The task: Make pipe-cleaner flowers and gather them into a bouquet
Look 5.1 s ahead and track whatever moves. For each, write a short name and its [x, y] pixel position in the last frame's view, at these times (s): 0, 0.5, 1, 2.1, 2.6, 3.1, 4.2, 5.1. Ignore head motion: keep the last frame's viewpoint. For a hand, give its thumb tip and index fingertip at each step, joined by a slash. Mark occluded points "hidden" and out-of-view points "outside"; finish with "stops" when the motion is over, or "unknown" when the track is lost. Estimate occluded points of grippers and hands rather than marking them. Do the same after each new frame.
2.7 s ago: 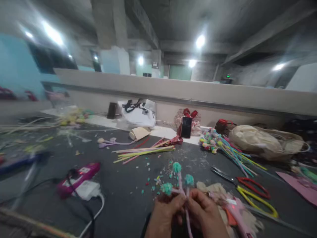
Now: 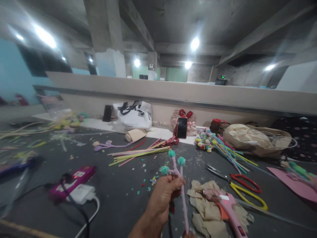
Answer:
pink pipe-cleaner flower with teal buds: [179, 177] [167, 172] [183, 189] [181, 195] [180, 196] [181, 192] stops
left hand: [184, 180]/[183, 185] [171, 169]/[171, 176] [188, 197]/[184, 204] [180, 189]/[180, 191] [182, 207]/[179, 200] [185, 205]/[181, 212] [185, 196]/[183, 204] [183, 201]/[183, 211]

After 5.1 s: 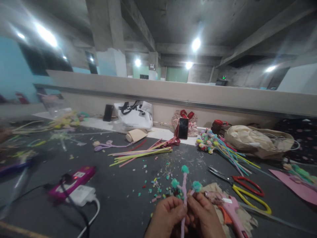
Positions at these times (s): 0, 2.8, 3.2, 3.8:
pink pipe-cleaner flower with teal buds: [185, 194] hidden [186, 188] [177, 193]

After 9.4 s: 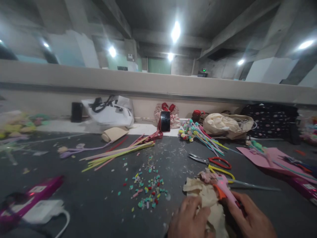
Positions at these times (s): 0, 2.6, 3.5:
pink hot glue gun: [224, 190] [212, 187] [212, 187]
beige ragged mat: [207, 202] [197, 194] [197, 194]
left hand: [214, 235]/[210, 206] [120, 184]/[120, 182] [104, 222]/[111, 215]
right hand: [230, 204]/[228, 196] [177, 224]/[173, 228] [117, 201]/[116, 199]

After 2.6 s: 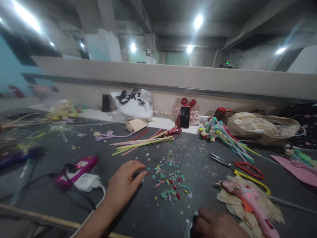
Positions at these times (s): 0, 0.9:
left hand: [146, 172]/[145, 170] [132, 202]/[137, 197]
right hand: [199, 223]/[195, 225] [142, 186]/[140, 185]

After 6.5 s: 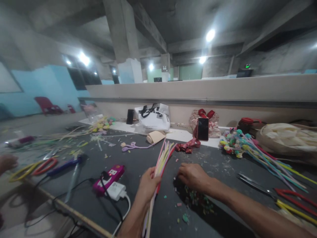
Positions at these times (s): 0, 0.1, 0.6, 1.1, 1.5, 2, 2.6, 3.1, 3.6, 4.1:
bunch of pastel pipe cleaners: [158, 174] [158, 179] [159, 184] [160, 184] [160, 179] [160, 178] [163, 182] [163, 181] [166, 177] [174, 173]
left hand: [159, 179]/[161, 172] [162, 178]/[163, 175] [165, 180]/[166, 175] [167, 177]/[168, 172] [162, 169]/[164, 168] [165, 170]/[163, 162] [167, 174]/[168, 170] [164, 166]/[169, 165] [166, 167]/[171, 165] [181, 182]/[180, 188]
right hand: [181, 176]/[181, 179] [178, 176]/[176, 179] [165, 172]/[167, 174] [169, 170]/[169, 172] [162, 172]/[164, 177] [165, 166]/[166, 168] [165, 160]/[167, 167] [164, 171]/[164, 172] [167, 172]/[166, 173] [174, 170]/[172, 170]

